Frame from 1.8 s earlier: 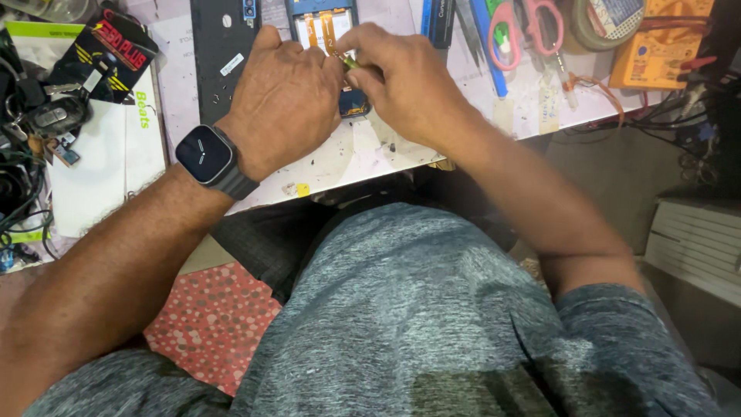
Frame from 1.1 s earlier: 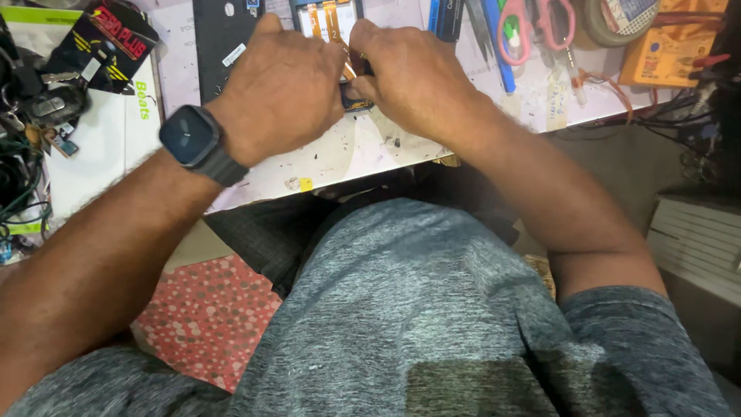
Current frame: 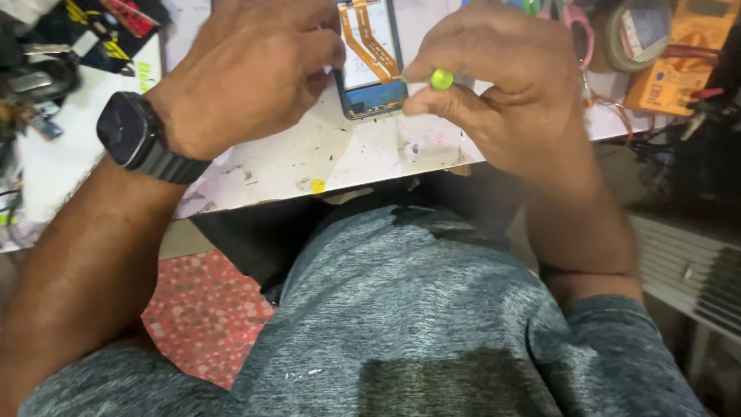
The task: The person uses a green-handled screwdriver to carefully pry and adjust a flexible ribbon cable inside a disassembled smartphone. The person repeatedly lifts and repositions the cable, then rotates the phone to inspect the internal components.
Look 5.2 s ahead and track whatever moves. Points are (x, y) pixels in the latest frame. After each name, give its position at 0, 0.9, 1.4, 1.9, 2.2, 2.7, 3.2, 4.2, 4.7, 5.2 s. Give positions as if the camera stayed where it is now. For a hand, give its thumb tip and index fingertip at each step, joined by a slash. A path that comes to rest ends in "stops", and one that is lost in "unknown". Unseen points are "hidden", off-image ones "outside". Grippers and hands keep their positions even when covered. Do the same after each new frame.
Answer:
green-handled screwdriver: (441, 79) (406, 110) (403, 114) (382, 121) hidden hidden hidden hidden hidden hidden
left hand: (316, 78)/(323, 65) (349, 97)/(354, 72) (347, 98)/(353, 76) (347, 97)/(357, 73) (349, 93)/(358, 73) (335, 96)/(351, 68) (336, 104)/(351, 80) stops
right hand: (409, 100)/(429, 71) (411, 122)/(442, 88) (402, 123)/(424, 97) (378, 139)/(390, 122) (390, 135)/(386, 114) (389, 125)/(386, 107) (387, 124)/(375, 107) (382, 130)/(368, 112) stops

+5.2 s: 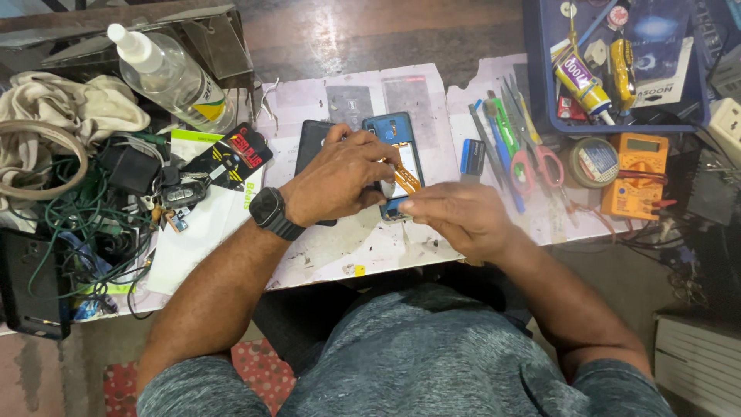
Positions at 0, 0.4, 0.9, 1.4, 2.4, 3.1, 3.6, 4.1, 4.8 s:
left hand: (378, 205)/(389, 188) (379, 201)/(388, 185) (384, 201)/(396, 180) (383, 202)/(395, 181) (384, 202)/(397, 181) (384, 202)/(395, 182) (386, 198)/(397, 177) stops
right hand: (413, 219)/(407, 207) (417, 213)/(413, 196) (425, 207)/(414, 198) (426, 211)/(416, 202) (425, 211)/(416, 201) (421, 215)/(417, 202) (426, 205)/(414, 199) (421, 211)/(417, 201) (418, 206)/(418, 196)

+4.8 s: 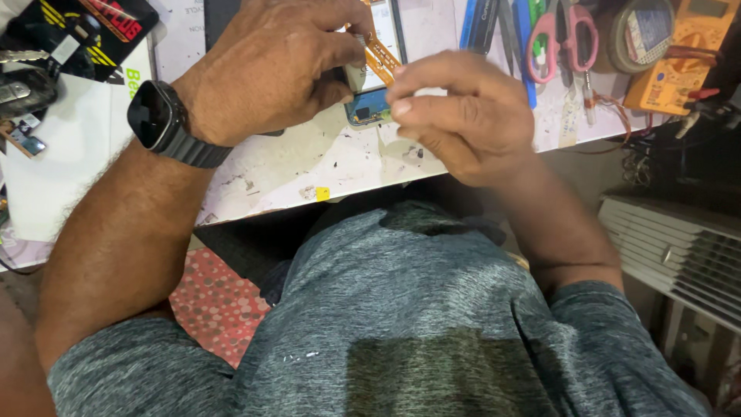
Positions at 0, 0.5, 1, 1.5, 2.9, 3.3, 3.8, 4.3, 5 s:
green-handled screwdriver: (387, 116) (397, 113) (390, 117) hidden (404, 93) (396, 92) (395, 99) (365, 112) (368, 100)
left hand: (350, 95)/(351, 69) (349, 101)/(356, 71) (348, 99)/(351, 70) (347, 99)/(353, 70) (262, 70)/(256, 51) (337, 86)/(351, 63) (347, 90)/(357, 62) (347, 95)/(364, 77) (321, 52)/(319, 18)
right hand: (400, 122)/(403, 107) (399, 116)/(403, 94) (397, 123)/(396, 107) (401, 120)/(399, 102) (404, 95)/(423, 55) (394, 94)/(414, 59) (392, 107)/(418, 75) (361, 134)/(368, 103) (370, 95)/(369, 70)

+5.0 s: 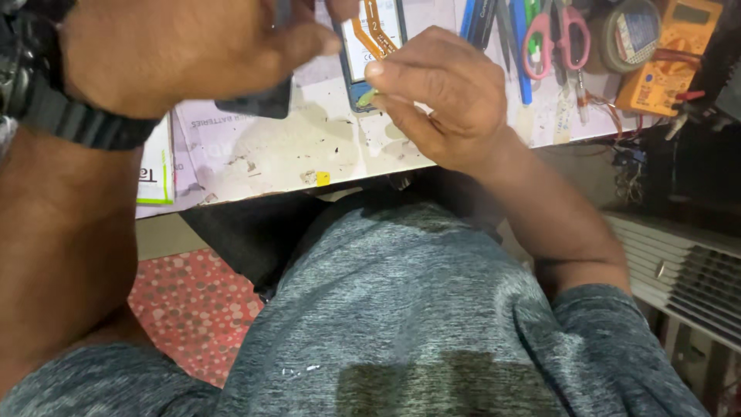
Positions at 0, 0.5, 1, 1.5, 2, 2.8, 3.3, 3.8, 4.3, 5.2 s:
green-handled screwdriver: (368, 98) (379, 91) (368, 95) (402, 75) (401, 87) (368, 110) (372, 109) (376, 107) hidden hidden
left hand: (322, 47)/(321, 12) (366, 109)/(360, 83) (368, 108)/(372, 74) (328, 86)/(339, 83) (324, 85)/(328, 85) (321, 90)/(326, 85) (327, 89)/(342, 79) (370, 129)/(375, 72) (351, 107)/(367, 81) (381, 111)/(360, 83)
right hand: (370, 94)/(370, 69) (361, 96)/(390, 55) (355, 107)/(367, 81) (382, 93)/(413, 47) (389, 100)/(432, 57) (362, 135)/(377, 107) (378, 115)/(359, 115) (365, 109)/(381, 81) (354, 113)/(363, 92) (351, 100)/(353, 86)

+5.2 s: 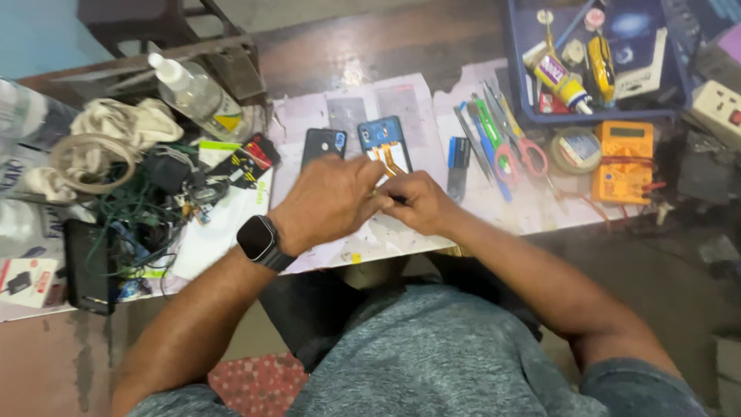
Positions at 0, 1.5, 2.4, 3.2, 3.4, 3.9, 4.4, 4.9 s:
left hand: (381, 201)/(369, 188) (389, 207)/(372, 191) (374, 210)/(385, 201) (377, 204)/(369, 197) (385, 217)/(373, 198) (377, 207)/(380, 200) (378, 200)/(376, 197) (381, 211)/(359, 202)

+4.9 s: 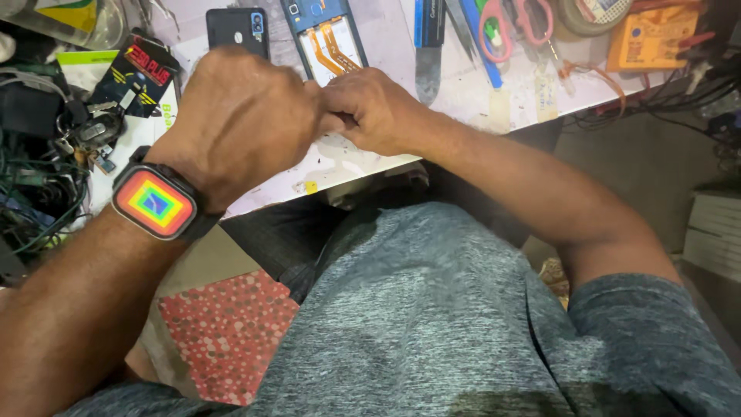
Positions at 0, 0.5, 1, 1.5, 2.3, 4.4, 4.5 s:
green-handled screwdriver: hidden hidden (349, 52) (355, 70) (381, 91) stops
left hand: (321, 128)/(286, 119) (297, 122)/(305, 104) (292, 118)/(293, 91) (296, 110)/(300, 110) (302, 134)/(236, 42) unknown
right hand: (321, 128)/(324, 118) (324, 127)/(317, 115) (337, 90)/(333, 76) (339, 95)/(333, 67) (351, 115)/outside (377, 110)/(373, 24) (416, 61)/(438, 50)

